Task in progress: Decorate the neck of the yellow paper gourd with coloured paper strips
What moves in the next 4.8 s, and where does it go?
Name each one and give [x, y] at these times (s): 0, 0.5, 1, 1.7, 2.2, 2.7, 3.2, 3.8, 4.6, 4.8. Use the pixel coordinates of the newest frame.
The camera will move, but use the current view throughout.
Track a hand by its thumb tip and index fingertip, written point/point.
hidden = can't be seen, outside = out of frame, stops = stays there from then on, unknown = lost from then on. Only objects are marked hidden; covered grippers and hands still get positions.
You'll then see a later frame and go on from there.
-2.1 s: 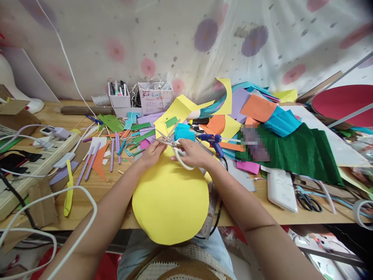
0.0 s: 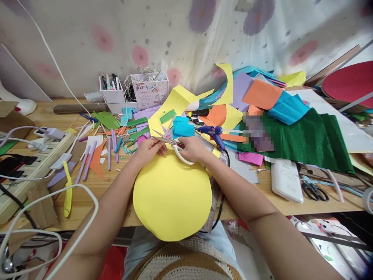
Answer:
white-handled scissors: [174, 144] [174, 143] [174, 144] [174, 144] [174, 143] [174, 143] [175, 144] [188, 139] stops
small wooden stick: hidden hidden hidden hidden hidden hidden hidden [157, 128] [170, 141] [172, 138]
left hand: [168, 142]/[166, 147] [166, 144]/[166, 148] [165, 145]/[167, 146] [163, 144]/[165, 142] [164, 142]/[165, 143] [164, 142]/[165, 142] [163, 142]/[165, 143] [154, 135]/[157, 136] [172, 143]/[168, 150] [169, 141]/[168, 148]
right hand: [175, 147]/[180, 149] [176, 148]/[178, 147] [176, 149]/[179, 148] [176, 148]/[180, 148] [176, 148]/[179, 147] [176, 147]/[179, 147] [176, 147]/[180, 148] [186, 144]/[193, 145] [173, 135]/[176, 145] [177, 131]/[180, 142]

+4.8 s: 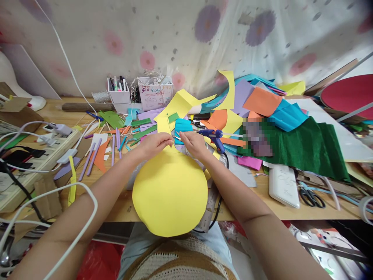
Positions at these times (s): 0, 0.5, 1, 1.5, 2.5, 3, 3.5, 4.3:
white-handled scissors: [188, 142] [187, 142] [189, 145] [194, 140] [172, 146] [178, 140] [195, 144] [196, 143]
small wooden stick: [174, 139] [166, 139] [159, 139] [158, 137] [158, 142] [142, 137] [127, 131] hidden
left hand: [172, 142]/[170, 148] [157, 133]/[153, 141] [162, 139]/[160, 141] [160, 137]/[158, 139] [161, 145]/[158, 143] [158, 140]/[156, 143] [127, 127]/[124, 137] [156, 144]/[154, 139]
right hand: [180, 133]/[181, 144] [188, 138]/[184, 136] [193, 151]/[196, 143] [198, 150]/[203, 144] [168, 153]/[175, 148] [177, 145]/[185, 143] [196, 149]/[200, 145] [177, 159]/[178, 151]

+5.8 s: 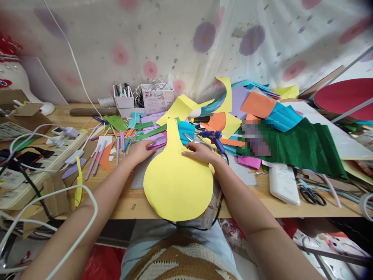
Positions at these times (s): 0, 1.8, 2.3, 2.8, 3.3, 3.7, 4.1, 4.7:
pink paper square: [156, 144] [155, 131] [174, 140] [192, 121] [180, 142] [180, 137] [178, 139] [176, 141]
small wooden stick: hidden hidden hidden hidden [158, 133] [163, 136] [166, 139] [166, 141]
left hand: [156, 150]/[155, 143] [158, 115]/[154, 123] [171, 126]/[166, 133] unknown
right hand: [182, 153]/[185, 151] [183, 134]/[182, 130] [176, 139]/[178, 139] [194, 117]/[193, 118] [178, 143]/[179, 140] [178, 136]/[179, 133] unknown

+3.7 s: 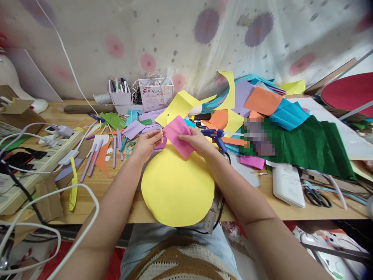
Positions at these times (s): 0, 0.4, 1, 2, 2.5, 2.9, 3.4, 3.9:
pink paper square: [180, 136] [177, 138] [175, 141] [173, 140] [175, 136] [190, 125] [195, 122] [189, 127]
small wooden stick: [161, 135] [165, 139] [165, 141] [163, 139] [150, 134] hidden hidden hidden
left hand: [166, 133]/[164, 131] [168, 137]/[167, 133] [168, 138]/[165, 136] [167, 136]/[161, 135] [151, 131]/[150, 130] unknown

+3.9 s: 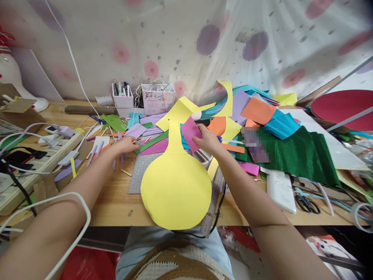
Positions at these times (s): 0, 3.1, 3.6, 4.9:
pink paper square: [191, 134] [167, 141] stops
green crepe paper strip: [152, 142] [182, 144] [184, 144] [188, 137]
left hand: [140, 148]/[135, 148] [178, 138]/[180, 141] [174, 139]/[176, 142] [184, 134]/[189, 132]
right hand: [194, 137]/[194, 127] [175, 148]/[176, 145] unknown

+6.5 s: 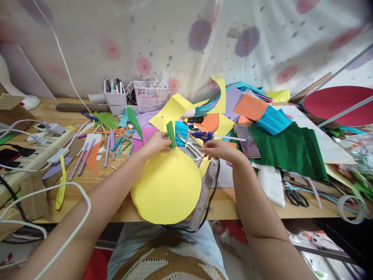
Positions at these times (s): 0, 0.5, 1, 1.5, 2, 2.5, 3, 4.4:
green crepe paper strip: [171, 134] [172, 140] [175, 137] [173, 139] [174, 142] [174, 141] [174, 143] [173, 139]
blue glue gun: [204, 137] [205, 136] [205, 126] [187, 129] [188, 130] [187, 131] [187, 130] [195, 139]
small wooden stick: [170, 143] [170, 143] [171, 143] [177, 142] [178, 147] [179, 148] [179, 146] [169, 143]
left hand: [172, 145]/[174, 141] [168, 147]/[169, 129] [174, 144]/[170, 129] [182, 146]/[175, 137] [182, 156]/[182, 140] [185, 157]/[182, 141] [184, 154]/[182, 140] [173, 151]/[171, 136]
right hand: [200, 150]/[208, 154] [202, 141]/[205, 143] [196, 132]/[196, 133] [176, 140]/[183, 139] [177, 141]/[184, 140] [177, 141]/[183, 141] [177, 139]/[182, 140] [191, 146]/[200, 152]

